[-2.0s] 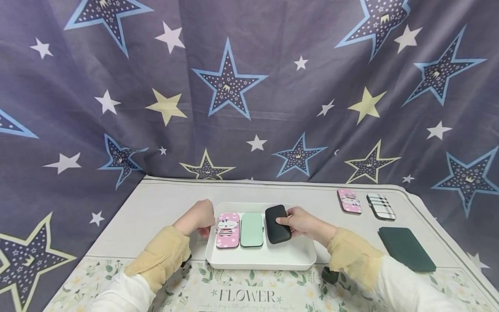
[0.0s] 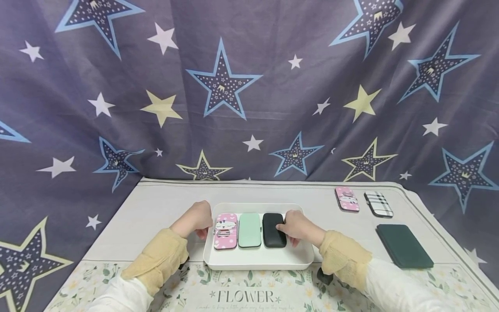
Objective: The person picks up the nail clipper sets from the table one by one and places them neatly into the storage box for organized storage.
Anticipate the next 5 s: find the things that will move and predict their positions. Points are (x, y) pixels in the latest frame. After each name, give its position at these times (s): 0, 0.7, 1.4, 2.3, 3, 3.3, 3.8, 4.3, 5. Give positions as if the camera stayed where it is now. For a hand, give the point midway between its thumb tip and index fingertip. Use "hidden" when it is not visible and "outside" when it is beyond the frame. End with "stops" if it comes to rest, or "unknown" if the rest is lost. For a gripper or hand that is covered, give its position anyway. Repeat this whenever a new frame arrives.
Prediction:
right hand: (272, 229) (309, 206) (338, 186) (336, 185) (336, 191) (336, 195) (335, 197) (339, 193) (339, 195)

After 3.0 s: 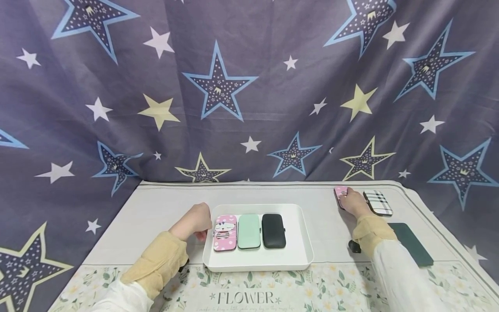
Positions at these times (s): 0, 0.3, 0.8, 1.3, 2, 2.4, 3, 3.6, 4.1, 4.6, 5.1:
pink cartoon nail clipper case: (342, 195) (341, 195) (342, 196) (344, 197) (343, 197) (338, 190) (314, 176) (281, 177) (255, 196) (237, 216) (228, 225)
right hand: (335, 191) (335, 194) (335, 197) (338, 192) (338, 194) (332, 186) (310, 168) (277, 169) (251, 186) (232, 203) (223, 212)

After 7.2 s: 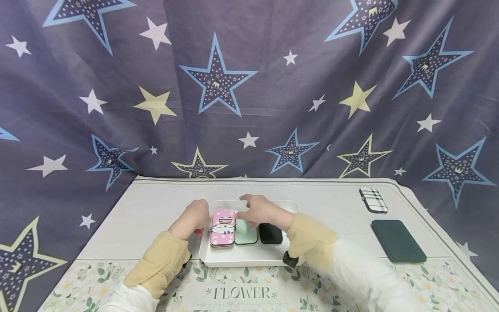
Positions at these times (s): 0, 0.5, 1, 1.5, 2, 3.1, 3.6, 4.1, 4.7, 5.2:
white plaid nail clipper case: (373, 199) (373, 199) (373, 199) (373, 199) (373, 199) (368, 197) (367, 196) (368, 197) (365, 195) (363, 191)
right hand: (229, 205) (271, 161) (325, 143) (357, 158) (361, 177) (363, 196) (361, 198) (359, 196) (360, 188) (359, 184)

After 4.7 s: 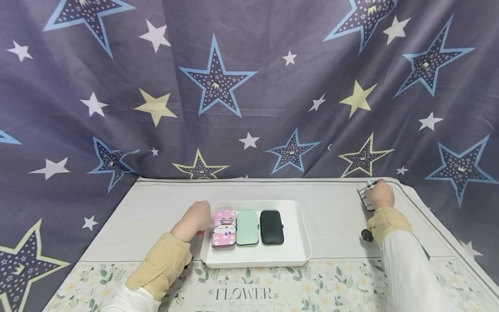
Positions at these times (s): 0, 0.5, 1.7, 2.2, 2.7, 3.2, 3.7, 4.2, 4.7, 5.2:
white plaid nail clipper case: (366, 195) (365, 191) (334, 162) (304, 167) (280, 182) (264, 201) (253, 214) (249, 220) stops
right hand: (362, 188) (361, 183) (326, 152) (295, 155) (273, 169) (255, 188) (245, 201) (241, 207) stops

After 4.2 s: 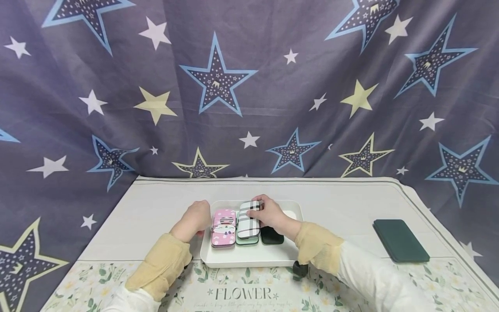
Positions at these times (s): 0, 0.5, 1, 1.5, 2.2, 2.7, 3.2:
right hand: (240, 206) (239, 207) (240, 208) (240, 209) (248, 199) (296, 180) (363, 185)

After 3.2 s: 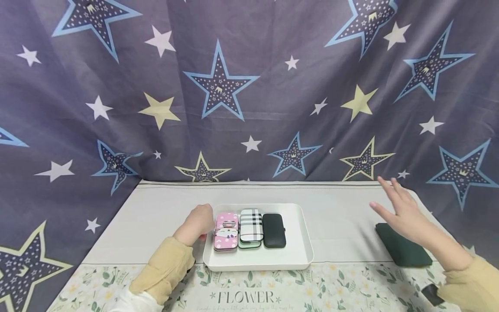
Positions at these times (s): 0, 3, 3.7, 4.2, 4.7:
large dark green case: (402, 246) (403, 243) (404, 245) (399, 236) hidden
right hand: (364, 189) (397, 235) (396, 239) (393, 231) unknown

